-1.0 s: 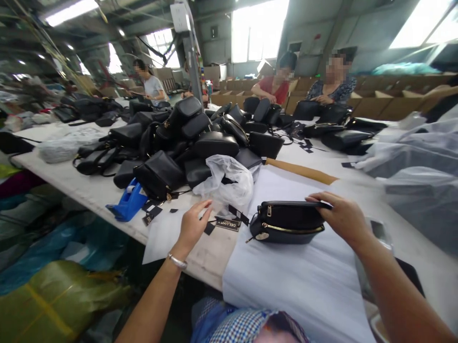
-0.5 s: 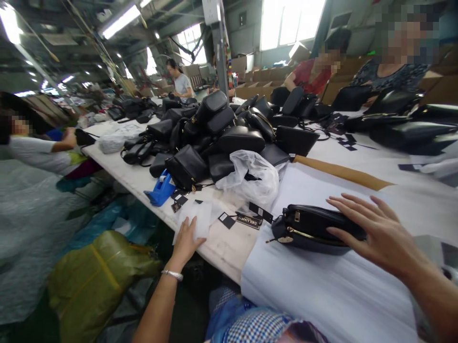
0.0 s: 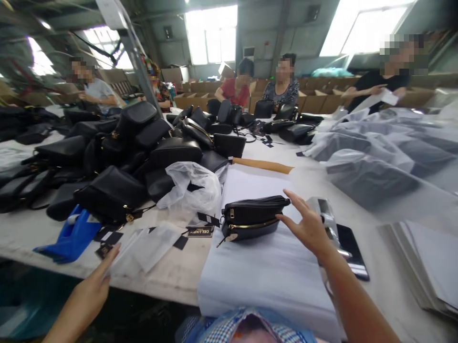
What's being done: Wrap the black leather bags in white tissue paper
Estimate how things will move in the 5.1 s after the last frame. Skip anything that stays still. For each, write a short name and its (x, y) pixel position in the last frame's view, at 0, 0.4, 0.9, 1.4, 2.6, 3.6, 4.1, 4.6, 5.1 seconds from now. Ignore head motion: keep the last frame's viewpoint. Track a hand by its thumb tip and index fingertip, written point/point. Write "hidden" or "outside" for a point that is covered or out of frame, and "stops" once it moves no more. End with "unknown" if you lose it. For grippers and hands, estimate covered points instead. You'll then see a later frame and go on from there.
black leather bag with gold zippers: (252, 218) (253, 220) (257, 220) (256, 221) (252, 219) (273, 224) stops
small white wrapping sheet: hidden hidden hidden hidden hidden (182, 239) (208, 253) (294, 273) (252, 257)
left hand: (112, 270)/(116, 246) (193, 230)/(185, 209) (230, 207)/(232, 206) (228, 218)/(231, 209) (220, 211)/(215, 203) (189, 253)/(185, 238) (188, 264)/(198, 252) (247, 242)/(242, 235) (242, 250)/(239, 238)
right hand: (279, 212)/(283, 190) (284, 204)/(279, 196) (283, 203)/(276, 197) (274, 210)/(273, 198) (279, 210)/(279, 199) (303, 252)/(304, 235) (247, 280)/(253, 241) (307, 275)/(308, 267) (252, 247)/(243, 253)

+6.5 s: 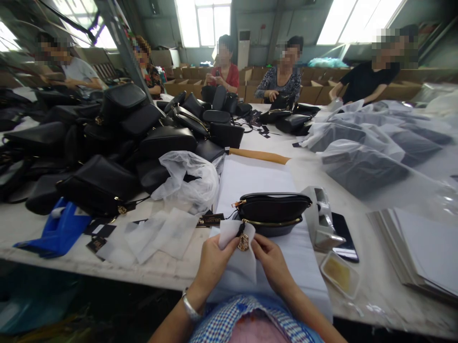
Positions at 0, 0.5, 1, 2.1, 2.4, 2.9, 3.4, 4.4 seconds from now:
left hand: (239, 238)/(237, 245) (240, 247)/(236, 229) (225, 249)/(233, 226) (235, 245)/(231, 226) (242, 244)/(237, 229) stops
right hand: (250, 240)/(243, 234) (242, 236)/(245, 248) (237, 234)/(238, 248) (244, 233)/(243, 250) (242, 234)/(246, 252) (337, 224)/(333, 226) (356, 237)/(352, 235) (266, 254)/(263, 260)

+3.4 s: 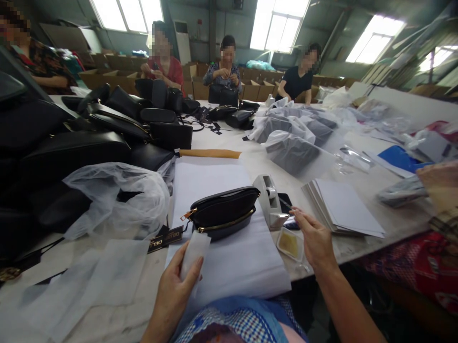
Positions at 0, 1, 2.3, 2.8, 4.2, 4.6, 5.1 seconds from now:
left hand: (202, 256)/(194, 242) (202, 256)/(196, 241) (206, 259)/(200, 235) (208, 257)/(210, 249) (202, 272)/(204, 270) stops
right hand: (295, 213)/(293, 212) (222, 262)/(221, 269) (211, 248)/(207, 255) (202, 287)/(204, 299) (295, 217)/(291, 215) (289, 224)/(288, 227) (223, 287)/(218, 288)

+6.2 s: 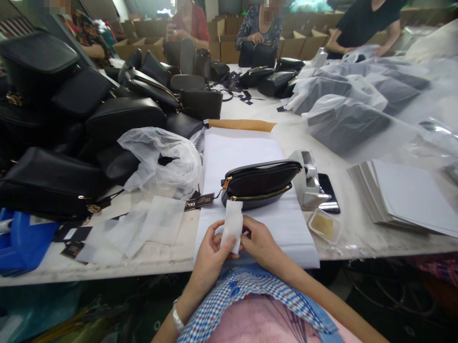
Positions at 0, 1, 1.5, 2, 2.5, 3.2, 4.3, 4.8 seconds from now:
black leather bag with gold zippers: (260, 184) (260, 184) (259, 186) (261, 193) (247, 181) (249, 185) stops
small white wrapping sheet: (233, 225) (234, 222) (232, 209) (214, 212) hidden hidden hidden hidden
large white tissue paper sheet: (258, 214) (258, 214) (258, 214) (258, 214) (258, 214) (258, 214) (258, 214) (244, 162)
left hand: (236, 237)/(225, 223) (236, 247)/(233, 227) (240, 212)/(214, 179) (215, 224)/(228, 185) (205, 199)/(222, 180) (249, 196)/(255, 175) (244, 201)/(253, 178) (239, 191)/(254, 177)
right hand: (241, 234)/(228, 226) (229, 242)/(229, 216) (280, 181)/(281, 150) (290, 195)/(276, 180) (278, 195)/(261, 188) (352, 220)/(352, 209) (252, 139)/(254, 132) (255, 130)/(253, 132)

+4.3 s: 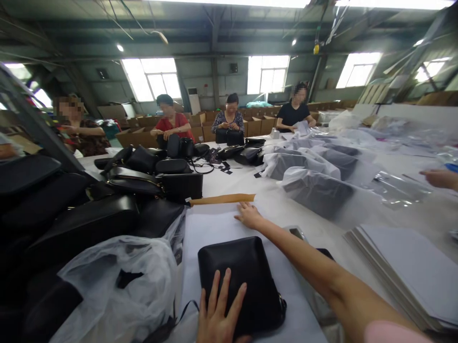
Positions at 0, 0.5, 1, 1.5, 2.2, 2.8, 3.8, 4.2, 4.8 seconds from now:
large white tissue paper sheet: (233, 272) (230, 266) outside outside outside outside outside stops
left hand: (240, 327)/(245, 286) (230, 307)/(245, 286) (213, 247)/(223, 235) (226, 296)/(230, 296) (243, 335)/(246, 300) (244, 337)/(248, 302) (253, 341)/(247, 300) stops
right hand: (235, 216)/(236, 207) (237, 209)/(236, 210) (259, 262)/(250, 260) (260, 279)/(250, 280) outside outside outside outside outside

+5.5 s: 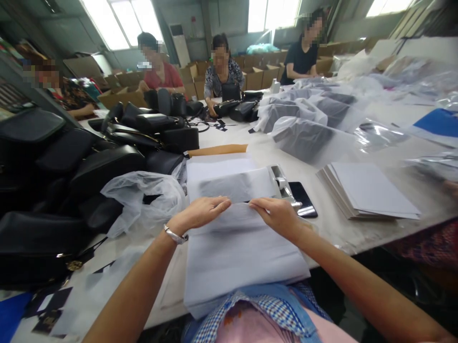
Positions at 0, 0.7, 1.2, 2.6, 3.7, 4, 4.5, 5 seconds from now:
large white tissue paper sheet: (236, 214) (229, 198) (227, 197) (231, 199) stops
left hand: (230, 202)/(233, 205) (221, 197)/(220, 201) (217, 189)/(214, 192) (231, 203)/(236, 192) stops
right hand: (252, 206)/(249, 206) (241, 183)/(240, 184) (239, 180)/(240, 183) (261, 173)/(259, 169) (304, 210)/(299, 212) (299, 211)/(298, 213) (251, 185)/(243, 184) (237, 181)/(226, 165)

